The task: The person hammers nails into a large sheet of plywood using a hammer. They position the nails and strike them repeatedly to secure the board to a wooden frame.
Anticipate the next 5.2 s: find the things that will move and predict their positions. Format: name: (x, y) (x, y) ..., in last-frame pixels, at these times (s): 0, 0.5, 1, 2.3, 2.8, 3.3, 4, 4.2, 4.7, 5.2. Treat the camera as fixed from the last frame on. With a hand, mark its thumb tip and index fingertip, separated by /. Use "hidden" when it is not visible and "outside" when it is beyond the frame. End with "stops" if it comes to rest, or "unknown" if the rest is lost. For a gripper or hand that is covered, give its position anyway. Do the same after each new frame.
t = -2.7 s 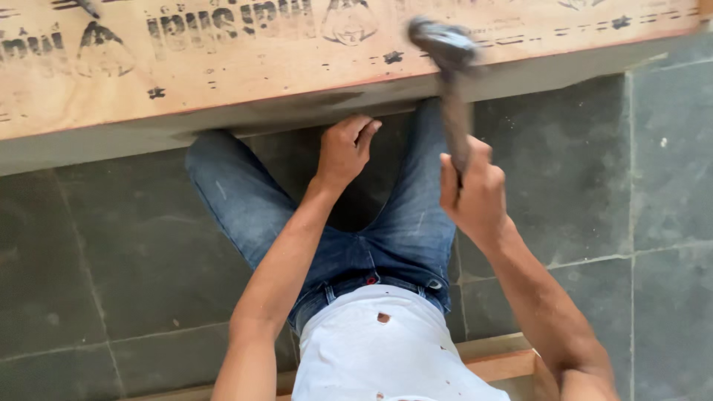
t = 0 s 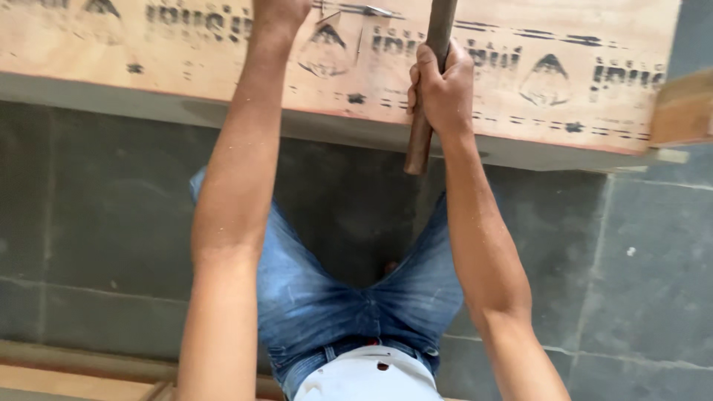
ball-peen hammer with wooden handle: (436, 47) (454, 39) (458, 40) (541, 189) (535, 192) (504, 168) (505, 164) (505, 163) (503, 162) (542, 154)
right hand: (420, 45)/(419, 57) (440, 40)/(434, 53) (443, 38)/(441, 47) (525, 229)/(542, 219) (520, 227)/(535, 218) (499, 211)/(510, 195) (499, 205)/(512, 190) (500, 204)/(512, 191) (501, 205)/(511, 192) (538, 213)/(555, 195)

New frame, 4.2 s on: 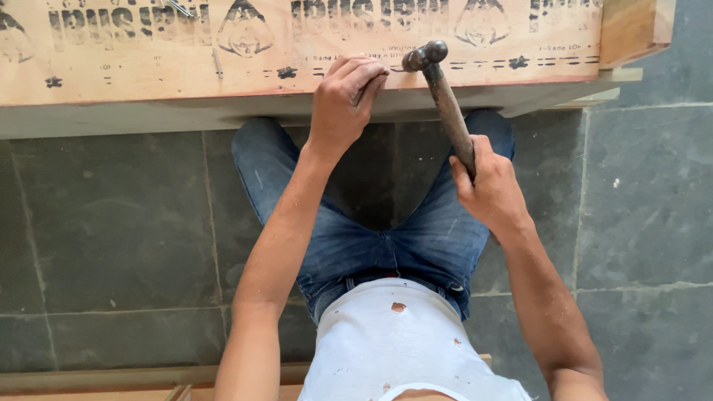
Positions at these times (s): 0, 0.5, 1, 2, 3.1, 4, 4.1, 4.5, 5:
ball-peen hammer with wooden handle: (451, 114) (450, 113) (475, 97) (456, 107) (448, 112) (438, 111) (458, 104) (419, 133) (458, 126)
left hand: (381, 77)/(380, 68) (381, 76)/(380, 68) (382, 78)/(381, 71) (382, 79)/(381, 73) (378, 95)/(355, 41) (317, 95)/(284, 29) (301, 97)/(266, 29) (261, 105)/(264, 71) (351, 127)/(342, 134)
right hand: (454, 158)/(464, 142) (454, 158)/(463, 143) (481, 160)/(495, 137) (469, 151)/(487, 138) (462, 156)/(478, 145) (453, 154)/(468, 145) (469, 160)/(478, 145) (440, 171)/(453, 155) (453, 168)/(459, 160)

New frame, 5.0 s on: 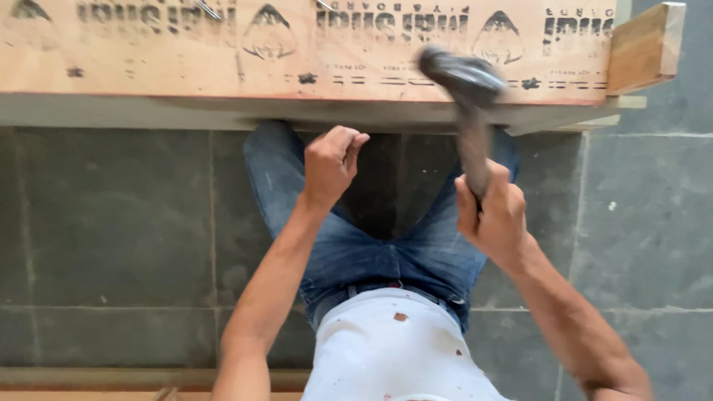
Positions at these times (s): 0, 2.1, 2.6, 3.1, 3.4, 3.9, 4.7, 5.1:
ball-peen hammer with wooden handle: (472, 139) (441, 141) (479, 139) (637, 188) (643, 185) (648, 176) (683, 169) (711, 161)
right hand: (465, 179)/(472, 172) (435, 171)/(447, 164) (469, 169)/(474, 166) (599, 210)/(597, 212) (608, 208)/(608, 211) (619, 202)/(622, 204) (667, 201)/(681, 199) (691, 201)/(710, 193)

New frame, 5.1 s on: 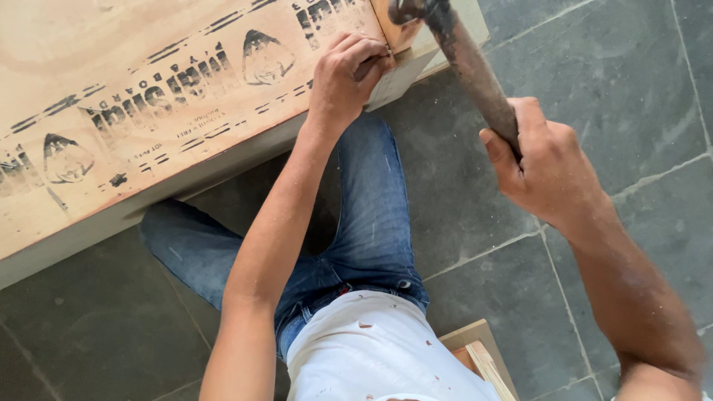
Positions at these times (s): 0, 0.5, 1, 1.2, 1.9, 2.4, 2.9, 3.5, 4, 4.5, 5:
ball-peen hammer with wooden handle: (486, 91) (493, 100) (452, 107) (464, 108) (438, 123) (392, 129) (391, 155) (376, 111) (383, 126) (388, 146) (467, 120)
left hand: (389, 61)/(385, 52) (389, 60)/(385, 50) (388, 61)/(385, 51) (387, 62)/(384, 51) (383, 77)/(365, 20) (389, 76)/(371, 26) (384, 63)/(371, 18) (388, 64)/(380, 27) (399, 72)/(369, 21) (380, 74)/(370, 48) (385, 67)/(374, 9)
right hand: (486, 137)/(503, 120) (478, 145)/(499, 123) (465, 148)/(486, 135) (465, 150)/(480, 135) (437, 118)/(450, 108) (385, 128)/(422, 126) (386, 139)/(424, 140) (362, 114)/(398, 110) (369, 125)/(405, 118) (385, 137)/(422, 118) (452, 143)/(467, 133)

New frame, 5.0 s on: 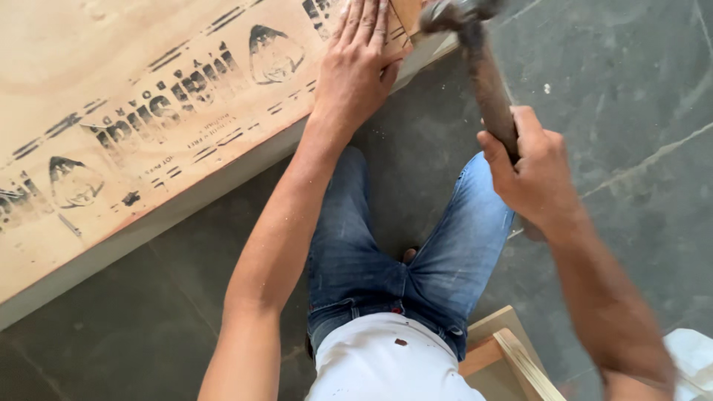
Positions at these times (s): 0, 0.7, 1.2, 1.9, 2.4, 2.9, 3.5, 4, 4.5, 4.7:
ball-peen hammer with wooden handle: (495, 102) (489, 80) (458, 95) (476, 154) (500, 113) (457, 104) (606, 169) (469, 101) (459, 100) (501, 110)
left hand: (395, 56)/outside (391, 61)/(374, 1) (391, 57)/outside (392, 61)/(376, 37) (338, 99)/(321, 50) (369, 178)/(391, 149) (389, 165)/(396, 142) (387, 164)/(388, 145) (388, 158)/(390, 133) (388, 161)/(388, 134)
right hand: (481, 129)/(495, 117) (471, 114)/(495, 109) (462, 132)/(480, 119) (464, 177)/(470, 174) (478, 139)/(513, 83) (468, 130)/(484, 110) (488, 156)/(485, 159) (460, 148)/(466, 138) (456, 140)/(470, 124) (461, 140)/(468, 133)

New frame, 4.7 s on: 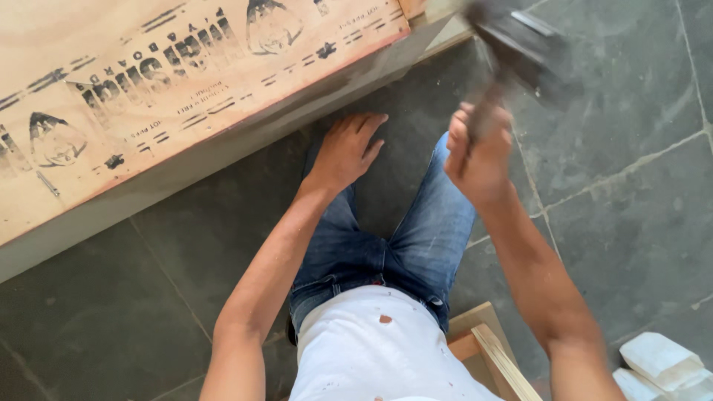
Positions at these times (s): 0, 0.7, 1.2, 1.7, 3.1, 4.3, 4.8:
ball-peen hammer with wooden handle: (494, 95) (437, 77) (474, 113) (423, 118) (195, 34) (411, 132) (408, 141)
left hand: (380, 143)/(383, 116) (375, 137)/(378, 112) (414, 27)/outside (328, 78)/(292, 29) outside (293, 76)/(287, 69) (298, 78)/(293, 74)
right hand: (453, 123)/(461, 117) (439, 116)/(455, 100) (454, 147)/(464, 135) (405, 151)/(410, 147) (180, 42)/(194, 54) (396, 154)/(399, 146) (396, 165)/(398, 157)

